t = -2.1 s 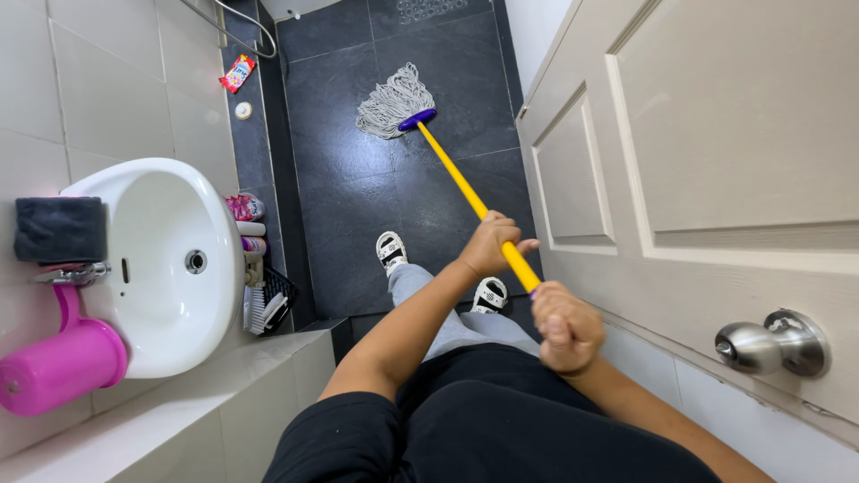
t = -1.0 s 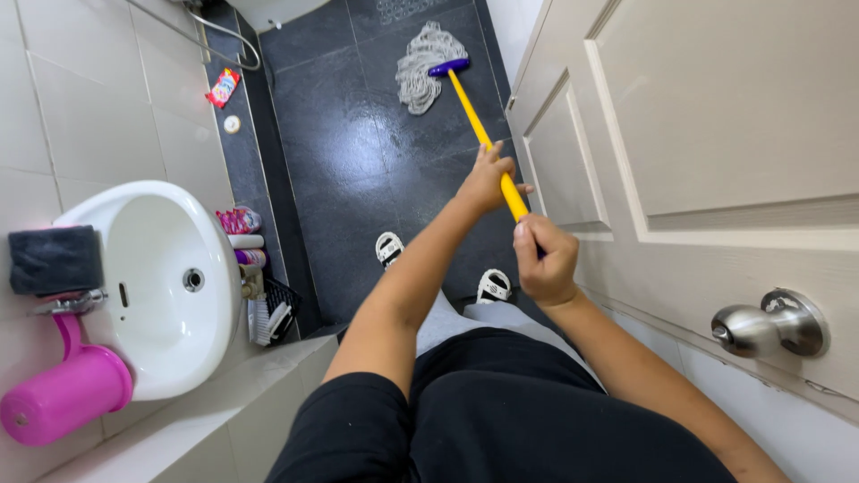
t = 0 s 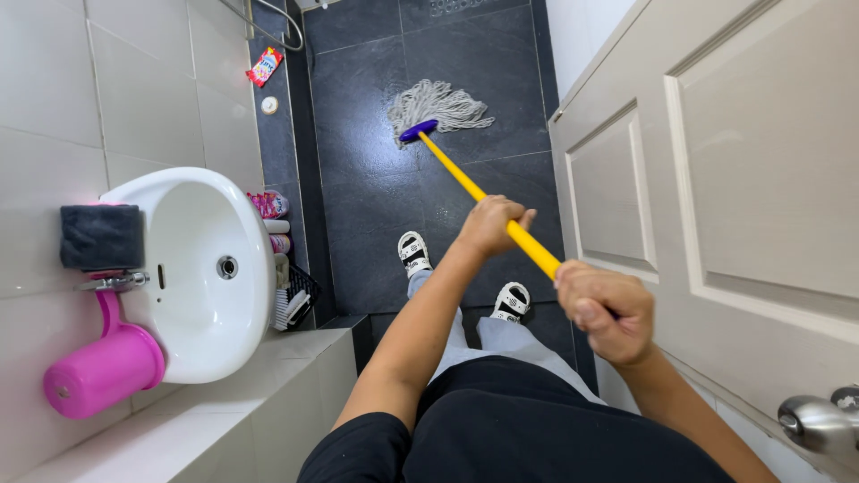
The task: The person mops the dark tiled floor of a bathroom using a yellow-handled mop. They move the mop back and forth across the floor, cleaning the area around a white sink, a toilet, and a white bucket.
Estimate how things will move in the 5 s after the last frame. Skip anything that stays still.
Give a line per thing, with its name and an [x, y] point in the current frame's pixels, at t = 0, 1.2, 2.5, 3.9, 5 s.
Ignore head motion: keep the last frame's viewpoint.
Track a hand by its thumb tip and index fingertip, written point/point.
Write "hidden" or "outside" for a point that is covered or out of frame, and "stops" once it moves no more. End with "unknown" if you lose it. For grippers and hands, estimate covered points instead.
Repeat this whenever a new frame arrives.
yellow-handled string mop: [466, 182] [590, 196] [594, 189] [449, 130] [428, 151]
left hand: [534, 214]/[516, 225] [648, 257]/[612, 258] [616, 269]/[609, 257] [528, 204]/[521, 205] [496, 213]/[484, 218]
right hand: [583, 302]/[588, 326] [763, 415]/[720, 394] [642, 296]/[633, 299] [521, 218]/[517, 203] [486, 230]/[486, 218]

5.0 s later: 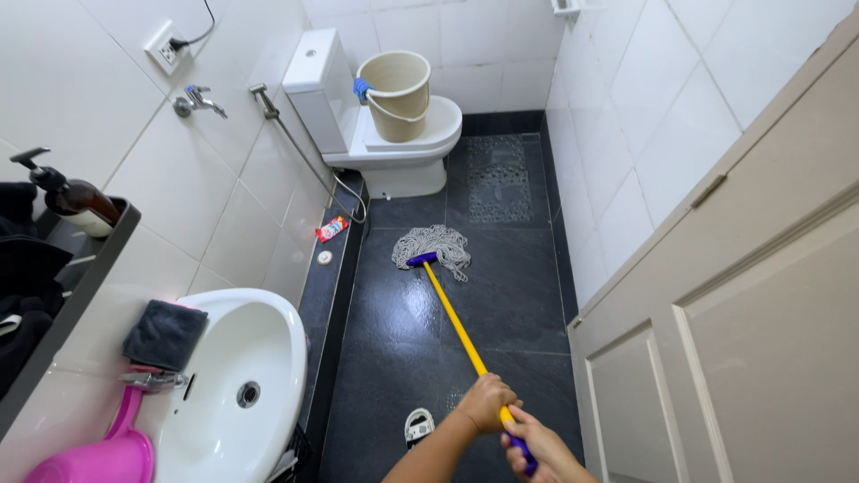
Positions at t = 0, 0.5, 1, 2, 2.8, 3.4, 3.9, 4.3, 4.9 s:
yellow-handled string mop: [460, 331] [445, 327] [446, 321] [437, 301] [422, 284] [423, 289] [421, 284] [423, 279] [415, 292]
left hand: [520, 407]/[508, 410] [498, 413]/[498, 405] [503, 399]/[500, 395] [499, 394]/[497, 390] [476, 376]/[471, 369] [484, 402]/[481, 394] [475, 383]/[472, 377] [474, 368]/[471, 363] [472, 381]/[468, 376]
right hand: [508, 423]/[508, 407] [490, 424]/[490, 407] [498, 414]/[498, 399] [493, 407]/[495, 390] [475, 378]/[478, 365] [486, 406]/[487, 391] [478, 387]/[477, 376] [474, 375]/[474, 365] [474, 391]/[474, 378]

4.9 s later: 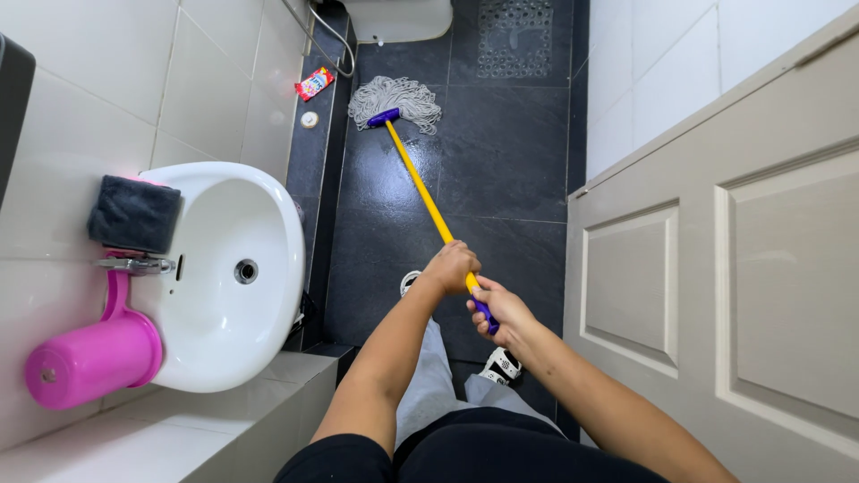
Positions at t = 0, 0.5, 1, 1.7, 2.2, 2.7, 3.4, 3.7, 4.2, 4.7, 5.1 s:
yellow-handled string mop: [420, 186] [436, 218] [453, 254] [456, 250] [478, 271] [489, 302] [471, 274] [473, 265] [465, 255] [467, 246] [503, 318]
left hand: [476, 282]/[472, 277] [488, 316]/[487, 309] [521, 373]/[518, 367] [514, 361]/[502, 355] [544, 402]/[539, 394] [582, 434]/[569, 427] [552, 392]/[538, 386] [557, 400]/[541, 391] [533, 373]/[527, 365] [530, 350]/[514, 341] [597, 447]/[580, 434]
right hand: [479, 294]/[478, 280] [490, 320]/[489, 310] [530, 384]/[525, 370] [513, 374]/[508, 362] [552, 415]/[547, 400] [593, 454]/[583, 432] [556, 408]/[547, 395] [564, 421]/[555, 404] [550, 395]/[540, 378] [527, 365]/[526, 359] [603, 474]/[591, 449]

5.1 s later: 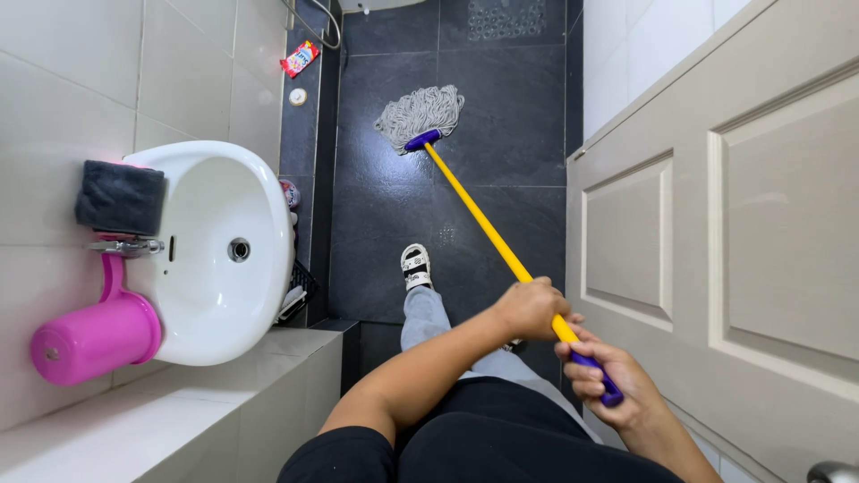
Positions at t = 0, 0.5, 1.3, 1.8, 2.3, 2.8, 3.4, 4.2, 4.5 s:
yellow-handled string mop: [478, 215] [476, 198] [484, 245] [535, 272] [532, 248] [507, 211] [453, 157] [394, 40] [397, 11]
left hand: [574, 324]/[559, 317] [565, 320]/[555, 311] [574, 342]/[557, 338] [624, 404]/[620, 396] [612, 375]/[608, 367] [568, 308]/[554, 305] [512, 261]/[503, 256] [457, 135]/[448, 137] [463, 117]/[467, 113]
right hand: [579, 343]/[569, 325] [572, 337]/[565, 311] [577, 367]/[570, 346] [656, 435]/[642, 408] [646, 399]/[642, 382] [570, 323]/[566, 322] [514, 269]/[516, 267] [451, 134]/[449, 137] [467, 104]/[462, 101]

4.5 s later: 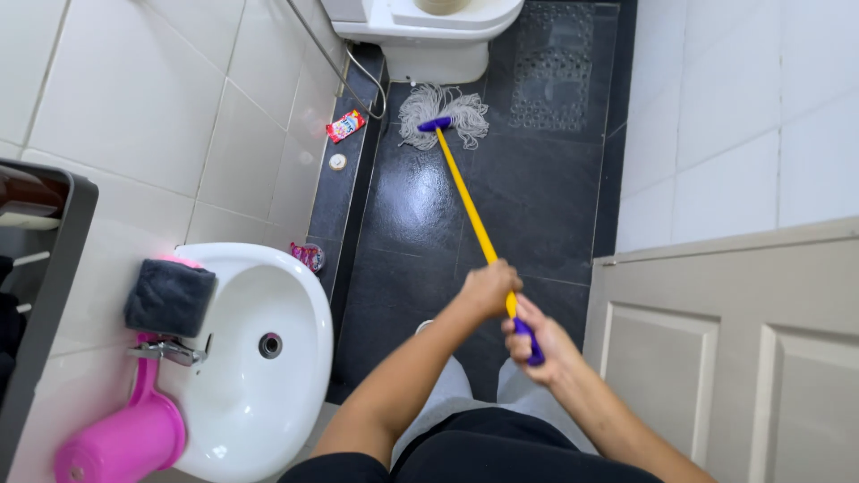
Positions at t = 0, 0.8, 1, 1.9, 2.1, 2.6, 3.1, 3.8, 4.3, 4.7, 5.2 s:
yellow-handled string mop: [462, 188] [444, 178] [440, 189] [431, 205] [444, 224] [452, 226] [466, 219] [490, 200] [509, 191] [524, 182] [524, 169]
left hand: [511, 297]/[515, 293] [504, 260]/[505, 256] [509, 277]/[510, 272] [504, 279]/[503, 275] [525, 312]/[523, 310] [532, 309]/[529, 305] [537, 316]/[530, 310] [556, 289]/[543, 286] [565, 276]/[550, 274] [588, 274]/[575, 270] [569, 270]/[577, 257]
right hand: [521, 305]/[514, 291] [510, 261]/[500, 252] [517, 281]/[505, 269] [510, 284]/[499, 279] [531, 313]/[517, 300] [541, 309]/[524, 298] [546, 314]/[533, 301] [554, 290]/[548, 292] [565, 277]/[559, 283] [589, 281]/[583, 284] [576, 266]/[567, 275]

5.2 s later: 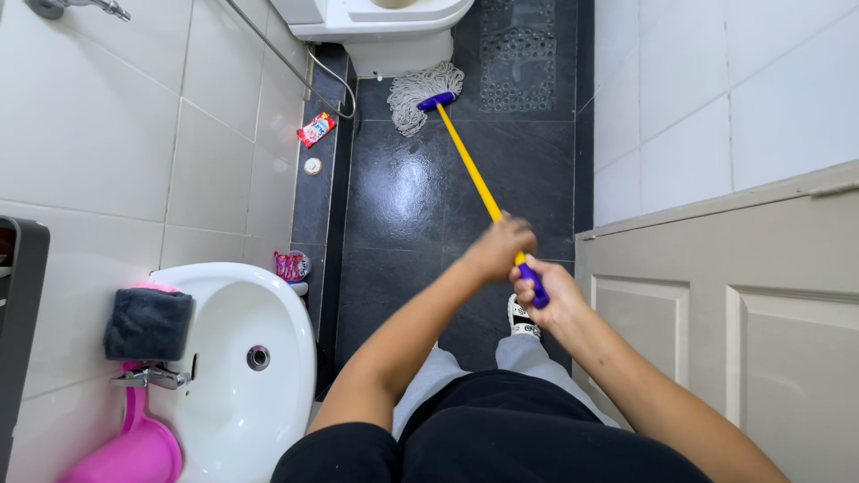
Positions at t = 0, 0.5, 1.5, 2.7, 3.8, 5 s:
yellow-handled string mop: [468, 162] [466, 158] [459, 156] [466, 176] [438, 193] [441, 207]
left hand: [522, 260]/[528, 246] [514, 254]/[521, 249] [506, 250]/[513, 244] [534, 261]/[525, 261] [509, 283]/[504, 284] [519, 303]/[508, 302]
right hand: [528, 256]/[520, 265] [527, 249]/[525, 251] [519, 242]/[508, 256] [531, 256]/[534, 260] [502, 283]/[498, 283] [516, 308]/[510, 303]

